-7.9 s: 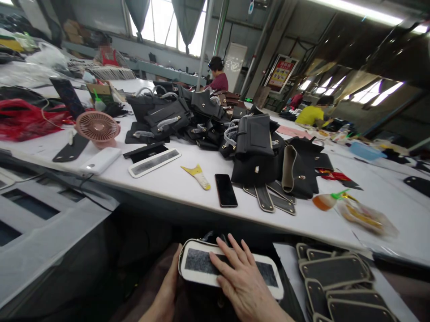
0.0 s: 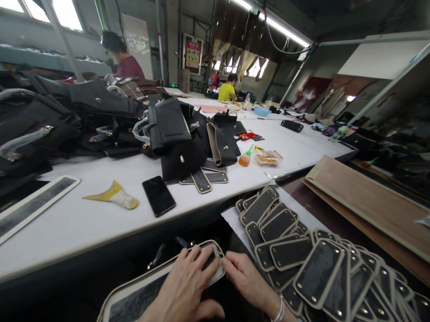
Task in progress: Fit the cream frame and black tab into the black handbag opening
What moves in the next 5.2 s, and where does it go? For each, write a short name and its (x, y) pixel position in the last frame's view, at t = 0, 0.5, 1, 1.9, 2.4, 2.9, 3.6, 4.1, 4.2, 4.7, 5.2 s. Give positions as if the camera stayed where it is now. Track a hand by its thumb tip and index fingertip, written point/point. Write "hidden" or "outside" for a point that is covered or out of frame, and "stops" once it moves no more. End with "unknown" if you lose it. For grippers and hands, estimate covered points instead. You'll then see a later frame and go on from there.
cream-framed panel with black center: (163, 288) (161, 289) (159, 287) (170, 277) (172, 278) (173, 274) (172, 279) (175, 285) stops
black handbag with cream trim: (212, 293) (212, 293) (209, 291) (207, 300) (206, 303) (209, 298) (209, 296) (206, 296) (207, 296) (207, 296) (205, 299)
left hand: (218, 321)/(222, 261) (226, 309)/(220, 261) (216, 308)/(221, 260) (210, 279)/(224, 265) (202, 286)/(226, 268) (205, 284)/(224, 264) (200, 273)/(214, 264) (206, 249)/(216, 248) (207, 244)/(216, 247) (207, 245)/(217, 250) (205, 245)/(217, 251)
right hand: (221, 258)/(229, 275) (219, 258)/(220, 261) (220, 250)/(217, 263) (224, 251)/(203, 252) (225, 253)/(203, 255) (224, 251)/(205, 252) (220, 247)/(208, 247) (216, 248)/(208, 243) (215, 246)/(206, 244) (215, 246)/(206, 254) (211, 247)/(205, 260)

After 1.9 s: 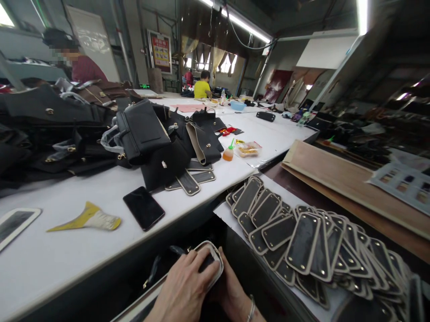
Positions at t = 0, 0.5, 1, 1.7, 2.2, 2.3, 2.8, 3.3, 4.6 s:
cream-framed panel with black center: (168, 291) (170, 292) (171, 286) (171, 292) (174, 298) (176, 297) (176, 295) (175, 296) (162, 310)
black handbag with cream trim: (210, 301) (210, 304) (212, 298) (211, 297) (207, 298) (208, 297) (209, 297) (207, 301) outside
left hand: (209, 280)/(221, 261) (202, 289)/(224, 264) (205, 286)/(221, 261) (198, 277)/(211, 264) (201, 251)/(211, 247) (202, 246)/(211, 247) (202, 247)/(213, 249) (200, 248)/(213, 250) outside
right hand: (220, 248)/(200, 254) (221, 249)/(200, 257) (220, 248)/(201, 254) (215, 246)/(203, 248) (211, 247)/(203, 245) (210, 246)/(202, 246) (209, 246)/(202, 255) (206, 248)/(203, 262) outside

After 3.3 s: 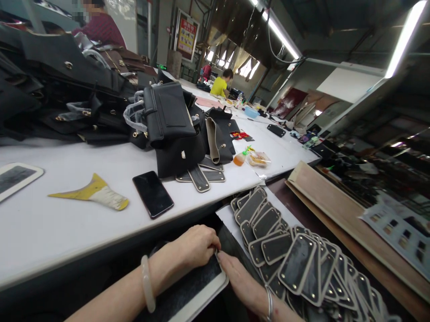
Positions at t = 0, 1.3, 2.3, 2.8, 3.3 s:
cream-framed panel with black center: (180, 295) (173, 311) (171, 315) (171, 314) (173, 311)
black handbag with cream trim: (215, 308) outside outside outside outside
left hand: (211, 250)/(222, 254) outside/(125, 316) outside unknown
right hand: (219, 252)/(210, 265) outside outside outside outside

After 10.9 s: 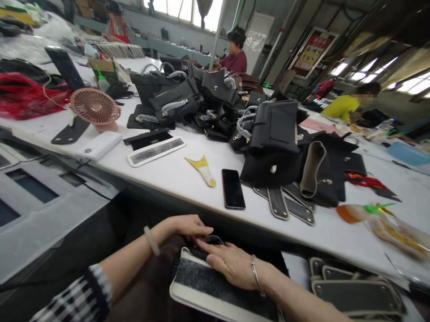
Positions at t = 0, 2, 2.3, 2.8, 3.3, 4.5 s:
black handbag with cream trim: (205, 315) outside outside outside outside outside
left hand: (214, 233)/(206, 244) (256, 316)/(256, 321) (259, 318)/outside (260, 317)/(256, 319) (265, 320)/(259, 318) (159, 262)/(160, 262)

